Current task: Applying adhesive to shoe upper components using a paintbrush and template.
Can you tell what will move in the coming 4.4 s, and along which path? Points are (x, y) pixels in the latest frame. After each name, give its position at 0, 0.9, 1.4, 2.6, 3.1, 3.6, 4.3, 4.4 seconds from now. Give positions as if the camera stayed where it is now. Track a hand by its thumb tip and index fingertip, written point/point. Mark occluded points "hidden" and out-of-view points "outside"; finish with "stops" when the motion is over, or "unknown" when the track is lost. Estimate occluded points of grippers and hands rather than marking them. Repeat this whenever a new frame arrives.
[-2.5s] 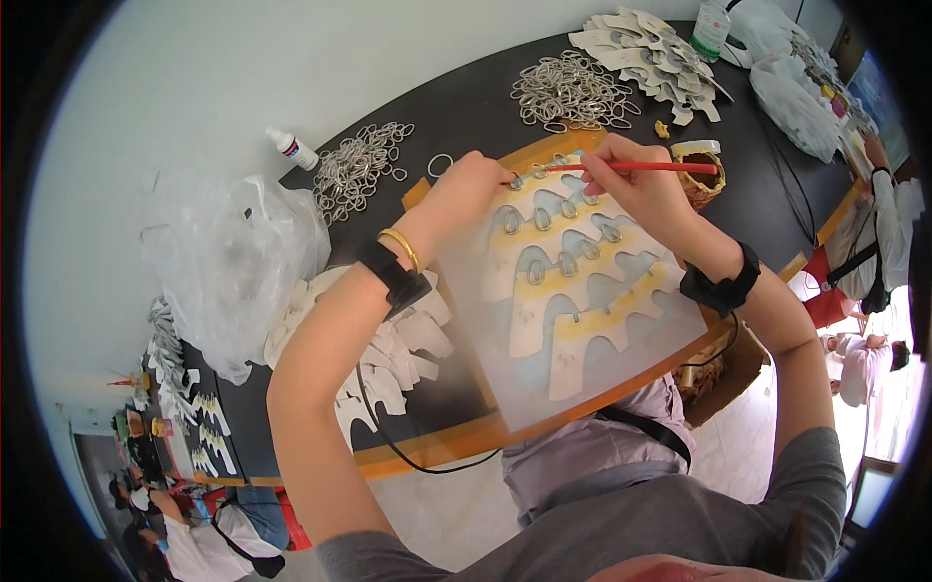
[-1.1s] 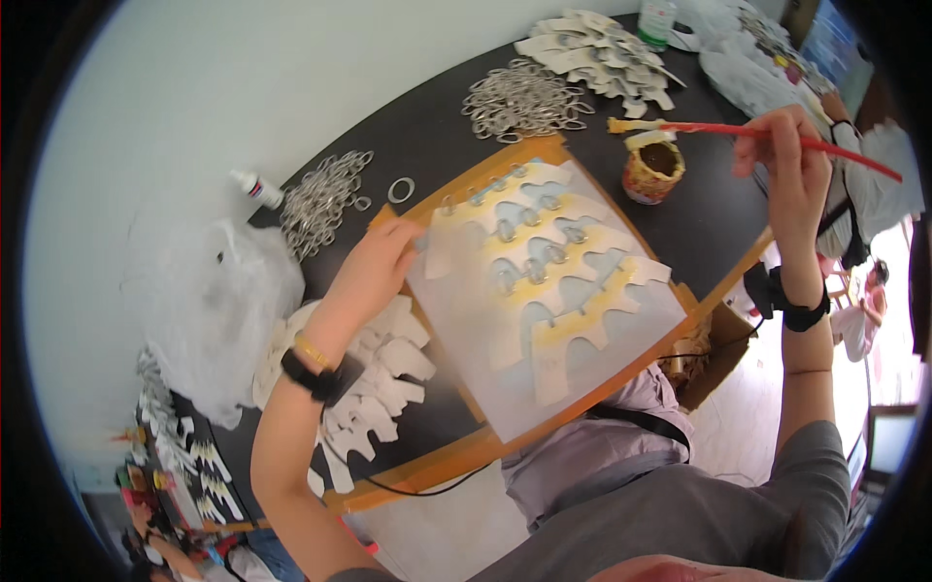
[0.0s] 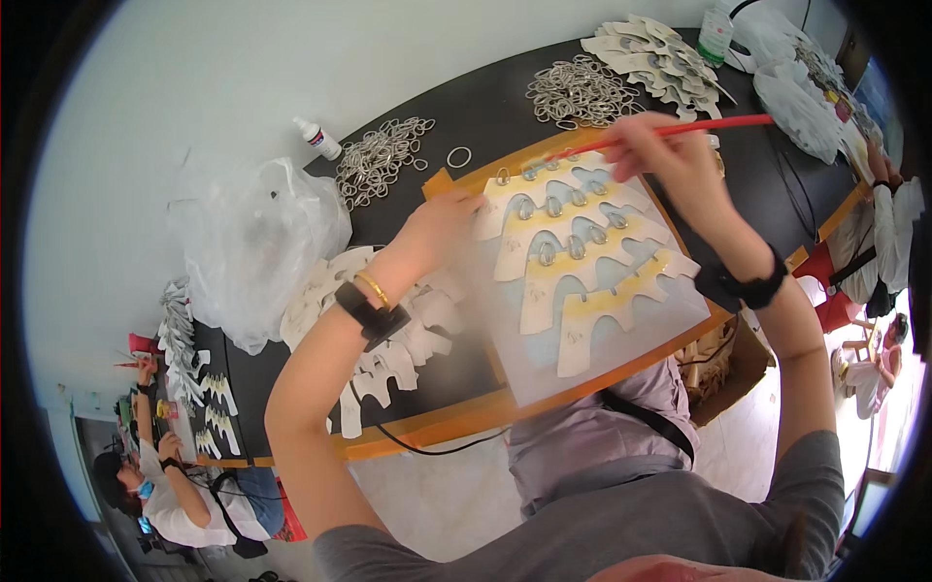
red-handled paintbrush: (655, 131) (566, 162) (812, 159) (709, 176) (622, 181) (617, 187) (610, 198) (610, 199)
left hand: (467, 224)/(481, 201) (459, 226)/(487, 202) (460, 244)/(477, 222) (492, 270)/(509, 245) (499, 266)/(516, 245) (497, 268)/(516, 247) (488, 269)/(512, 248) (487, 270)/(512, 249)
right hand: (630, 125)/(611, 139) (532, 164)/(533, 175) (809, 137)/(794, 154) (716, 159)/(690, 167) (608, 173)/(600, 188) unknown

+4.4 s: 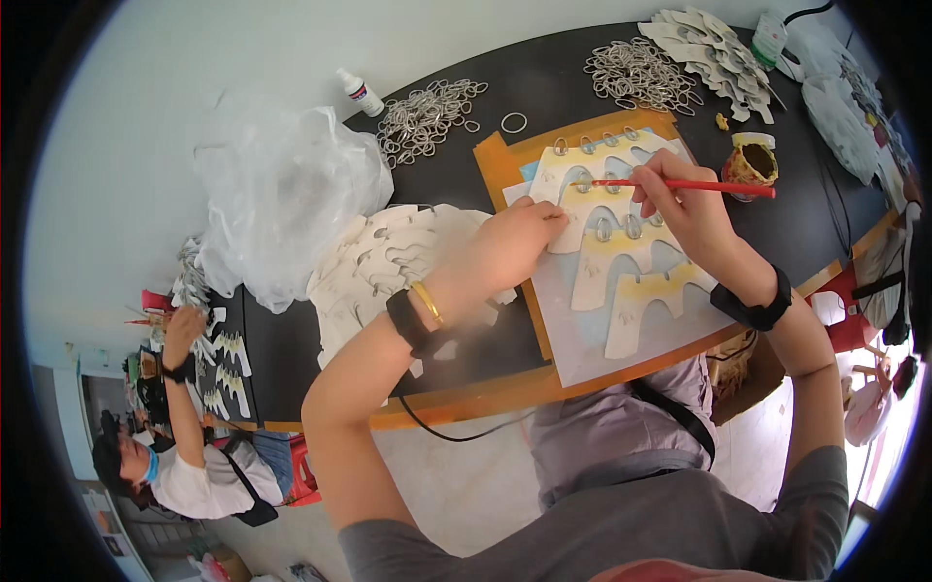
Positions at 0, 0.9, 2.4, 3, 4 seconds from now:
red-handled paintbrush: (674, 183) (679, 195) (761, 239) (760, 212) (742, 227)
right hand: (642, 174)/(644, 190) (649, 185)/(654, 205) (796, 226)/(776, 241) (793, 208)/(777, 215) (772, 216)/(749, 225)

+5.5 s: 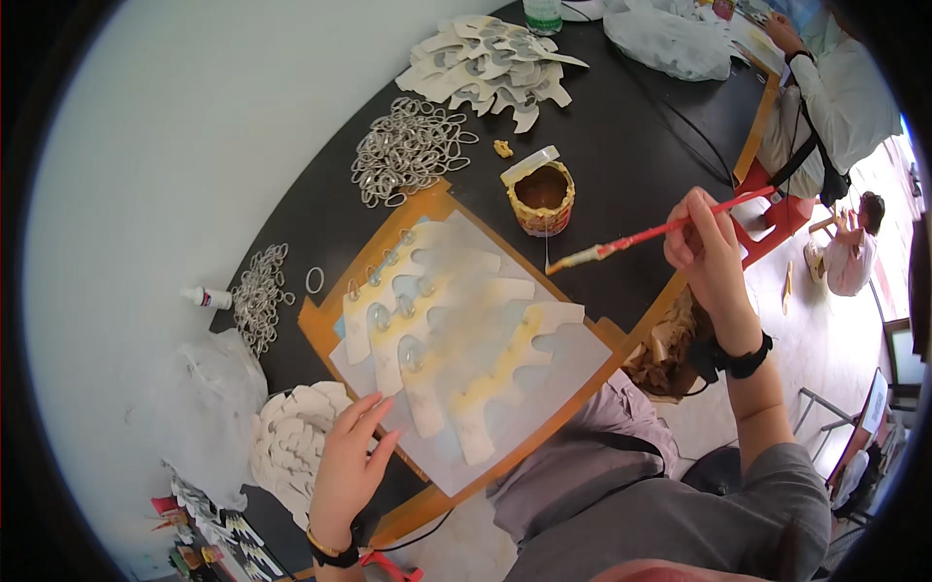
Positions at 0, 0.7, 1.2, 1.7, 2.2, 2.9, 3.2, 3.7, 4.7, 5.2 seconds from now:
red-handled paintbrush: (666, 228) (656, 186) (533, 361) (539, 355) (573, 343) (652, 141) (634, 127) (671, 168) (615, 252) (563, 341)
left hand: (395, 436)/(387, 405) (405, 426)/(398, 393) (435, 432)/(428, 402) (434, 430)/(427, 401) (441, 425)/(441, 401) (513, 228)/(509, 159) (511, 218)/(524, 158) (457, 277)/(461, 201) (466, 447)/(463, 408) (477, 407)/(472, 371)
right hand: (696, 193)/(684, 220) (719, 188)/(693, 194) (509, 356)/(506, 363) (515, 353)/(515, 361) (556, 334)/(553, 344) (612, 139)/(614, 159) (609, 121)/(609, 149) (696, 136)/(674, 168) (649, 226)/(619, 245) (541, 334)/(538, 342)

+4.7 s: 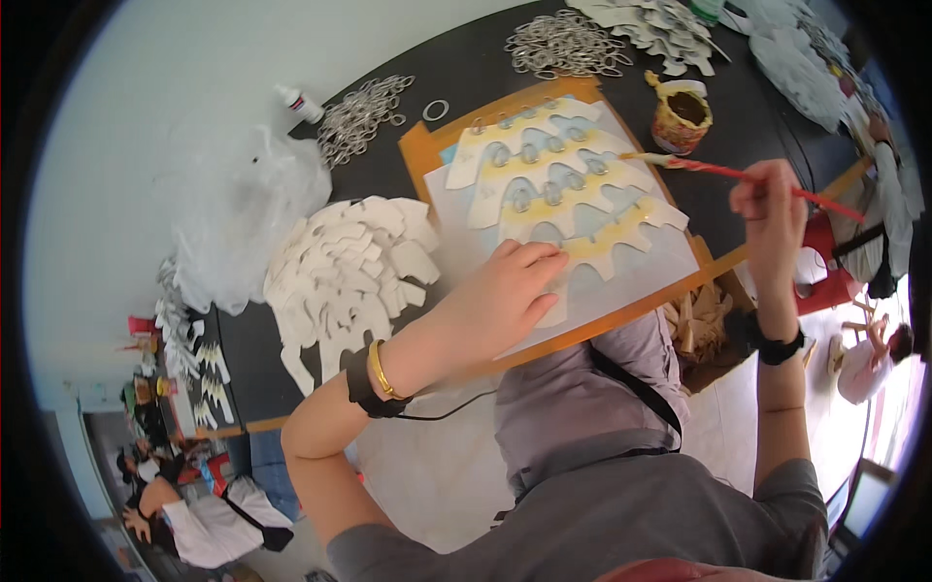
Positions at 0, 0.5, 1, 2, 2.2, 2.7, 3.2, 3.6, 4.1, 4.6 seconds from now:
red-handled paintbrush: (746, 176) (684, 230) (702, 222) (701, 200) (707, 197) (719, 212) (700, 170) (688, 133) (713, 144) (733, 182)
left hand: (552, 302)/(565, 260) (568, 274)/(576, 238) (563, 267)/(574, 237) (561, 261)/(567, 250) (568, 264)/(571, 253) (565, 252)/(573, 234) (268, 367)/(261, 346) (241, 563)/(230, 572) (219, 522)/(201, 531) (365, 298)/(351, 250)
right hand: (777, 166)/(749, 173) (668, 215)/(660, 224) (685, 207)/(672, 222) (721, 192)/(706, 207) (729, 191)/(712, 205) (726, 198)/(706, 207) (731, 167)/(709, 169) (713, 136)/(692, 123) (740, 149)/(718, 142) (760, 185)/(740, 181)

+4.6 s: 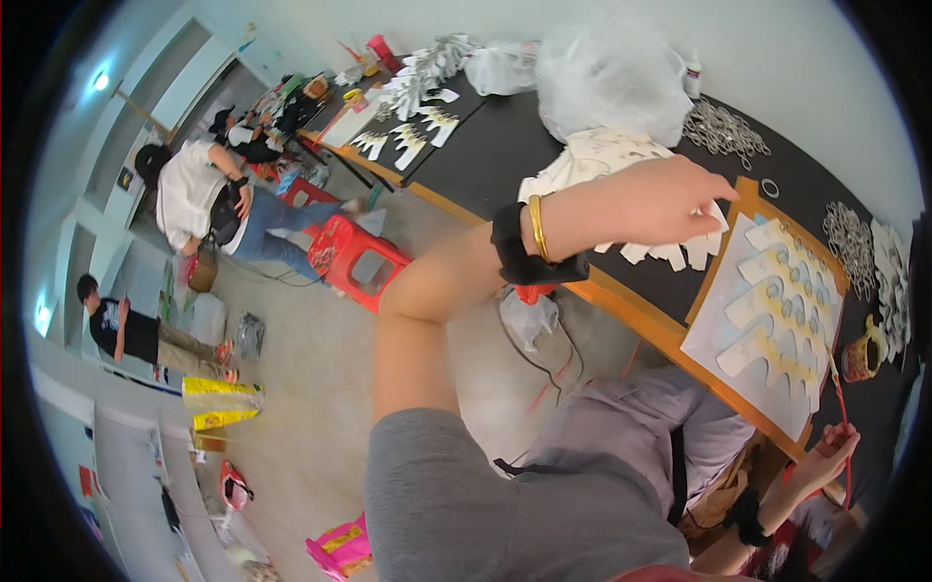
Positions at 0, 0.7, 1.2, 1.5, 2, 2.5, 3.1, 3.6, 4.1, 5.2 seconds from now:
red-handled paintbrush: (845, 419) (840, 403) (840, 403) (839, 404) (839, 415) (874, 459) (896, 403) (867, 435) (855, 418) (837, 415)
left hand: (709, 222)/(719, 194) (713, 245)/(711, 244) (708, 258)/(706, 254) (725, 277)/(725, 273) (720, 289)/(714, 290) (742, 308)/(752, 314) (698, 313)/(709, 312) (721, 322)/(730, 323) (767, 367)/(786, 360) (776, 361)/(790, 358)

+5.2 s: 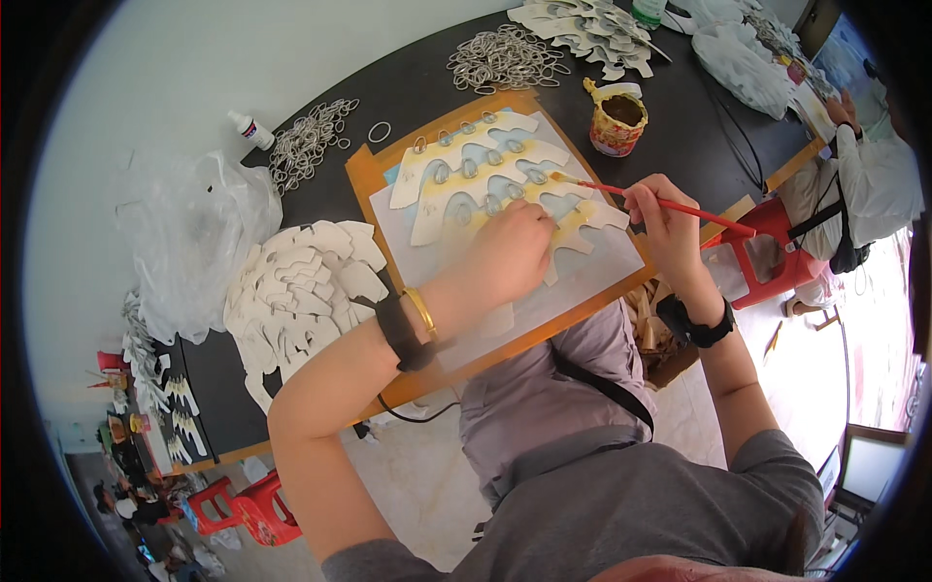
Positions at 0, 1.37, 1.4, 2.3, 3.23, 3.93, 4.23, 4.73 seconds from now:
red-handled paintbrush: (655, 201) (655, 204) (649, 205) (723, 121) (696, 199) (626, 236) (733, 163) (693, 129)
left hand: (539, 248)/(549, 225) (546, 226)/(543, 214) (547, 226)/(544, 214) (552, 229)/(545, 214) (485, 334)/(492, 313) (514, 323)/(508, 295) (504, 326)/(501, 305) (479, 330)/(479, 303)
right hand: (635, 187)/(628, 197) (632, 201)/(631, 198) (631, 202)/(631, 199) (726, 107)/(708, 114) (733, 187)/(710, 199) (652, 228)/(631, 231) (744, 157)/(722, 159) (675, 150)/(688, 112)

